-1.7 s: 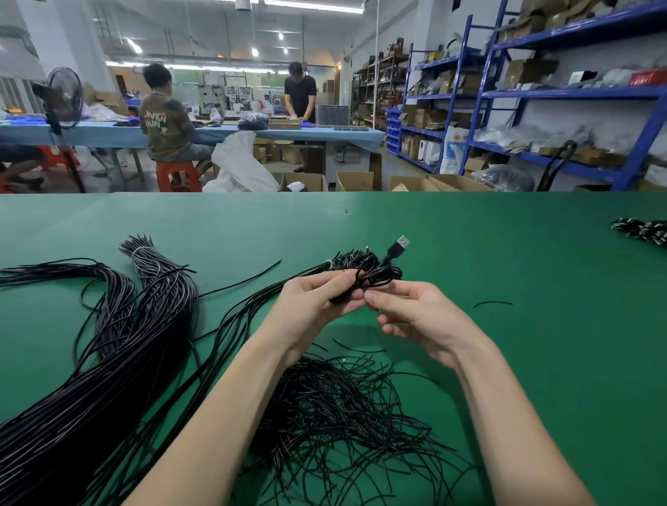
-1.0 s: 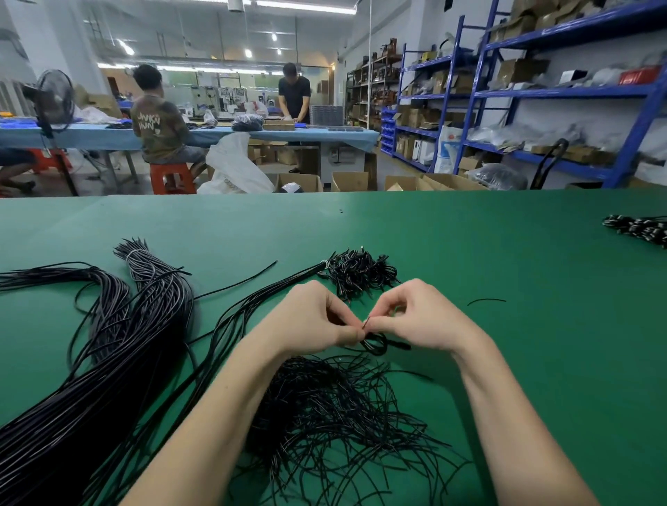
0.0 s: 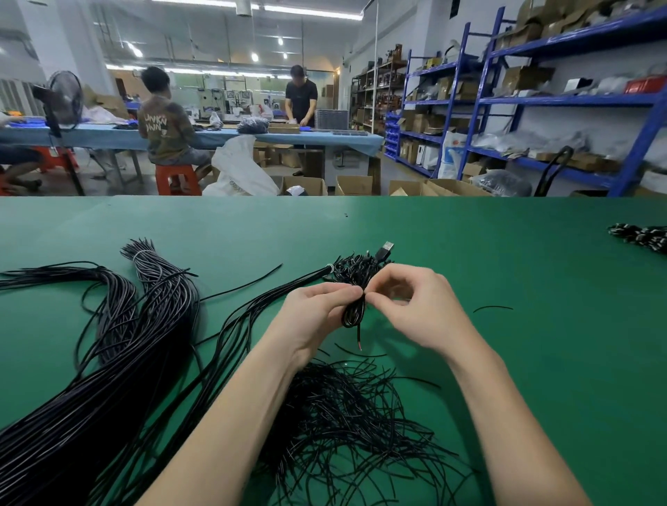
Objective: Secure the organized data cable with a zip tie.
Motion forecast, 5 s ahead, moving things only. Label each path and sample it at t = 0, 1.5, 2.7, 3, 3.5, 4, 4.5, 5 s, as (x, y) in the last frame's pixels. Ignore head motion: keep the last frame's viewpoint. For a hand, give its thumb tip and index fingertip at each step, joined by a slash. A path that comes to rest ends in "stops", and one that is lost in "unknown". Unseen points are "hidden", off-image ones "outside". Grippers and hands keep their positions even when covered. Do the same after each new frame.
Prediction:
black USB data cable: (362, 292) (360, 284) (361, 281) (362, 285) (359, 288) (351, 293) (349, 283) (354, 283)
thin black zip tie: (364, 292) (361, 282) (365, 283) (367, 291) (362, 286) (354, 288) (350, 280) (358, 288)
left hand: (360, 294)/(360, 292) (358, 286)/(366, 281) (365, 284)/(356, 275) (364, 292)/(358, 282) (361, 290)/(361, 285) (353, 291)/(353, 291) (350, 283)/(351, 277) (350, 284)/(357, 278)
right hand: (368, 295)/(369, 299) (366, 283)/(363, 285) (370, 280)/(370, 285) (367, 292)/(366, 295) (368, 283)/(369, 289) (363, 303)/(358, 287) (355, 279)/(360, 276) (359, 293)/(357, 300)

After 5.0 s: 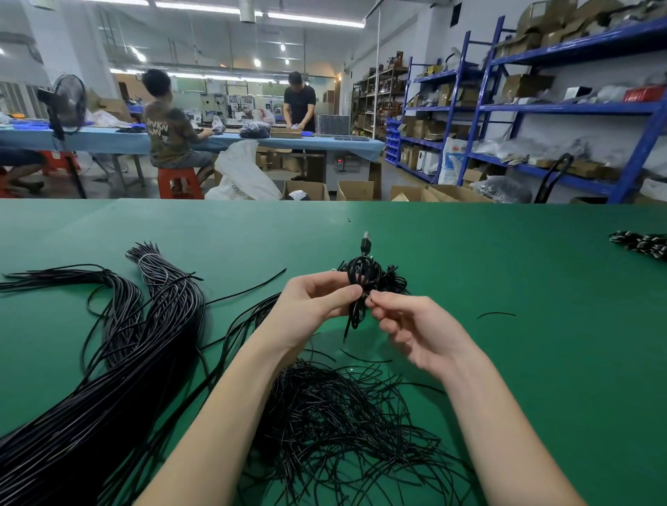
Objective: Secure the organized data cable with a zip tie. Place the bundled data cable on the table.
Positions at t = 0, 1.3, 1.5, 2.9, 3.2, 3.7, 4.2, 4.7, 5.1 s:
black USB data cable: (362, 289) (354, 285) (352, 285) (347, 284) (366, 281) (379, 277) stops
thin black zip tie: (366, 294) (360, 284) (360, 283) (348, 288) hidden hidden hidden hidden hidden
left hand: (358, 290)/(364, 284) (354, 286)/(360, 282) (353, 284)/(363, 283) (343, 288)/(347, 274) (333, 288)/(334, 282) (343, 296)/(349, 295) (350, 298)/(355, 300) (342, 309)/(342, 317) (295, 312)/(289, 314)
right hand: (367, 299)/(365, 306) (376, 285)/(377, 278) (369, 290)/(368, 278) (349, 308)/(357, 293) (370, 292)/(378, 286) (371, 279)/(384, 267) (381, 295)/(381, 291) (364, 336)/(364, 338) (349, 339)/(349, 342)

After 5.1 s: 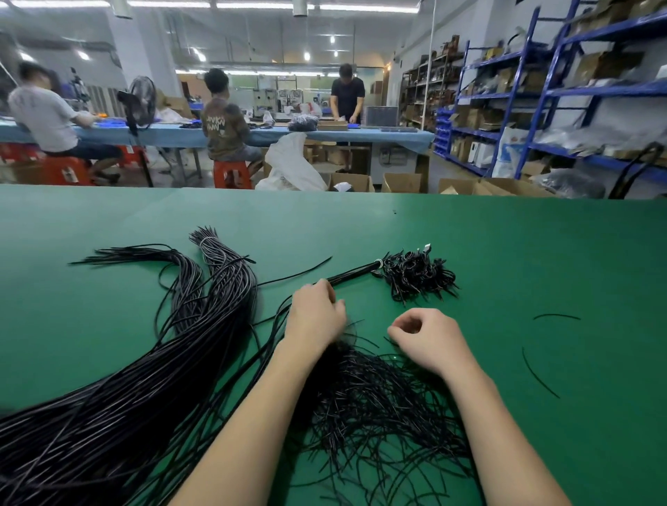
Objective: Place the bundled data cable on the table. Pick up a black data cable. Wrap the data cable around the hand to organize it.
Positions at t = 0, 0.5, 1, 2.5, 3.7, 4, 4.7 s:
black USB data cable: hidden (329, 310) (338, 322) (362, 274) (354, 294) (358, 279) (356, 283)
left hand: (340, 298)/(334, 300) (308, 318)/(305, 308) (354, 285)/(351, 295) (315, 233)/(352, 231) (362, 238)/(404, 268) (343, 221)/(396, 234) (357, 237)/(389, 263)
right hand: (392, 328)/(392, 331) (363, 312)/(362, 318) (330, 320)/(331, 327) (416, 289)/(406, 289) (382, 250)/(380, 265) (368, 301)/(374, 332) (382, 257)/(381, 265)

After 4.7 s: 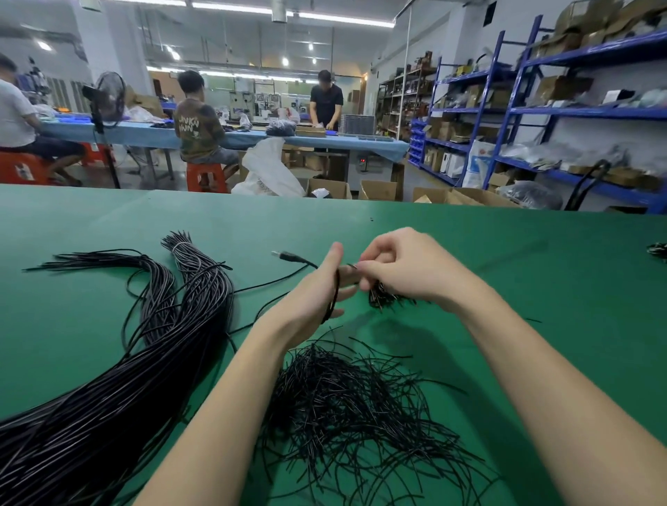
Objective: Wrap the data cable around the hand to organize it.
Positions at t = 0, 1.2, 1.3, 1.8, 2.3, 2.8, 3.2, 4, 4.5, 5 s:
black USB data cable: (336, 290) (351, 299) (349, 299) (354, 297) (372, 291) (390, 300) (372, 295) (380, 298) (370, 295) (352, 279)
left hand: (336, 244)/(367, 270) (367, 264)/(381, 279) (365, 265)/(377, 279) (381, 288)/(388, 296) (397, 301)/(402, 316) (396, 286)/(387, 304) (373, 277)/(367, 293) (385, 277)/(408, 280) (385, 284)/(393, 293) (359, 263)/(366, 270)
right hand: (360, 265)/(360, 272) (361, 286)/(362, 289) (359, 289)/(360, 294) (367, 262)/(373, 258) (369, 259)/(366, 256) (371, 267)/(371, 266) (386, 271)/(378, 270) (371, 263)/(379, 277) (372, 263)/(376, 267) (359, 329)/(362, 339)

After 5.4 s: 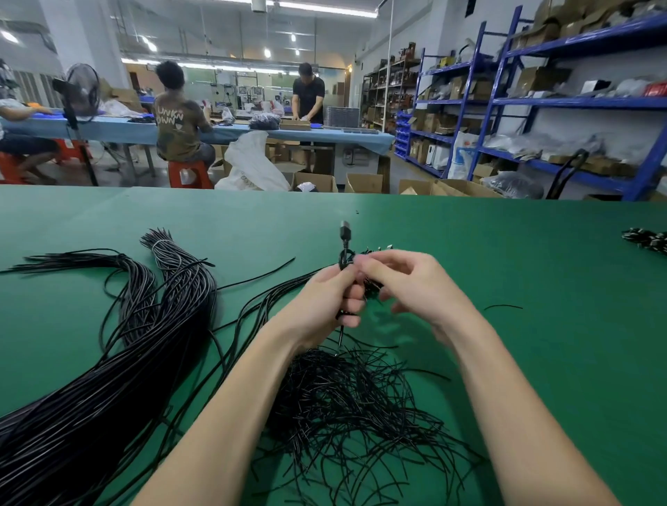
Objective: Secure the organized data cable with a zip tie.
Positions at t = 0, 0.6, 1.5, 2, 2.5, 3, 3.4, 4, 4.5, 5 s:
black USB data cable: (345, 280) (361, 281) (355, 275) (353, 277) (361, 281) (338, 274) (335, 271) (366, 270) (369, 271) (372, 270)
thin black zip tie: hidden hidden hidden hidden hidden hidden (360, 326) (367, 275) (369, 278) (374, 276)
left hand: (358, 262)/(360, 280) (361, 272)/(375, 279) (362, 274)/(361, 274) (362, 274)/(363, 276) (367, 281)/(370, 281) (349, 274)/(353, 278) (345, 273)/(345, 273) (360, 276)/(355, 276) (367, 279)/(362, 278) (368, 277)/(368, 277)
right hand: (355, 255)/(360, 265) (358, 264)/(366, 268) (362, 253)/(368, 248) (367, 261)/(369, 260) (376, 267)/(375, 263) (345, 384)/(355, 372) (358, 314)/(359, 310) (375, 278)/(369, 270) (371, 280)/(371, 281) (375, 279)/(374, 281)

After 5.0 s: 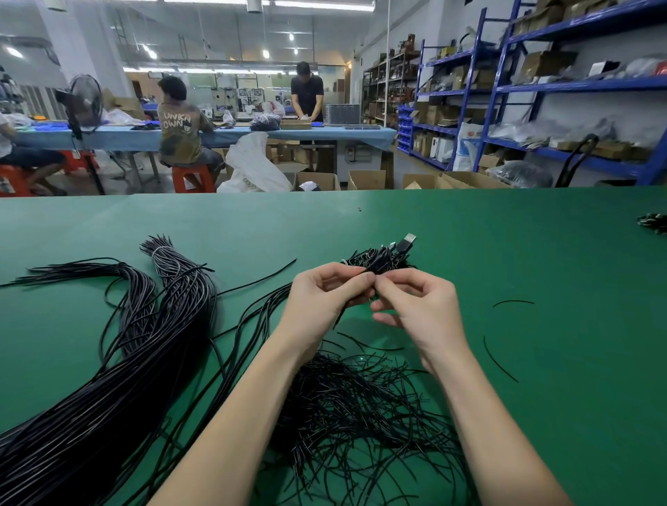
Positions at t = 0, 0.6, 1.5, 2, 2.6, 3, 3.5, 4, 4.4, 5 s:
black USB data cable: (373, 270) (385, 267) (383, 264) (383, 265) (369, 271) (378, 270) (392, 270) (386, 274) (390, 277) (391, 329)
thin black zip tie: (375, 276) (381, 277) (380, 272) (380, 272) (375, 284) (378, 278) (385, 277) (384, 281) (387, 285) (384, 315)
left hand: (369, 278)/(369, 278) (372, 270)/(380, 267) (371, 267)/(376, 258) (378, 276)/(379, 266) (363, 281)/(361, 271) (371, 279)/(372, 269) (384, 280)/(389, 267) (375, 271)/(380, 272) (380, 277)/(391, 275) (386, 317)/(382, 321)
right hand: (377, 280)/(376, 282) (383, 277)/(379, 278) (383, 279)/(381, 278) (384, 276)/(383, 267) (382, 285)/(381, 287) (378, 280)/(378, 285) (387, 279)/(387, 287) (383, 285)/(381, 287) (391, 296)/(385, 290) (383, 310)/(386, 316)

